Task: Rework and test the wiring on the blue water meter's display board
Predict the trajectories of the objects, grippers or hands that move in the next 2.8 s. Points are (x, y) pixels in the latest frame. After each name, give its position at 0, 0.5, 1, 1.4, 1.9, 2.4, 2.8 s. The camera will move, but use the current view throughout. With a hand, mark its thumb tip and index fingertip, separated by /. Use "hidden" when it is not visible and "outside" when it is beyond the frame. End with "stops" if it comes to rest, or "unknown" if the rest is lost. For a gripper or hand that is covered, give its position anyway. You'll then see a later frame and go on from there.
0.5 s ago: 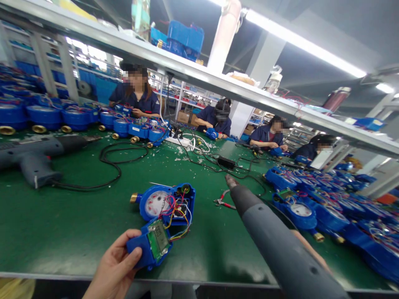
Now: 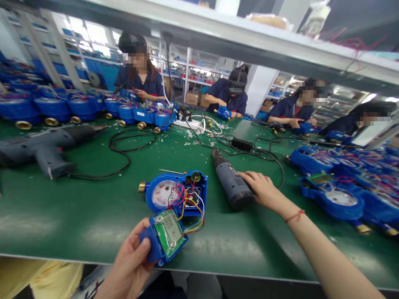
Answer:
LCD display board in blue housing with wires: (165, 236) (169, 237) (171, 239) (171, 237) (175, 239) (172, 237) (171, 238)
left hand: (155, 237)/(154, 221) (160, 234)/(158, 220) (162, 237)/(158, 226) (162, 239)/(159, 227) (167, 243)/(158, 235) (164, 240)/(158, 230) (164, 238)/(158, 231)
right hand: (255, 189)/(240, 175) (189, 238)/(190, 236) (198, 230)/(199, 238) (195, 226)/(197, 233) (203, 230)/(203, 236) (208, 237)/(204, 242) (199, 226)/(197, 232)

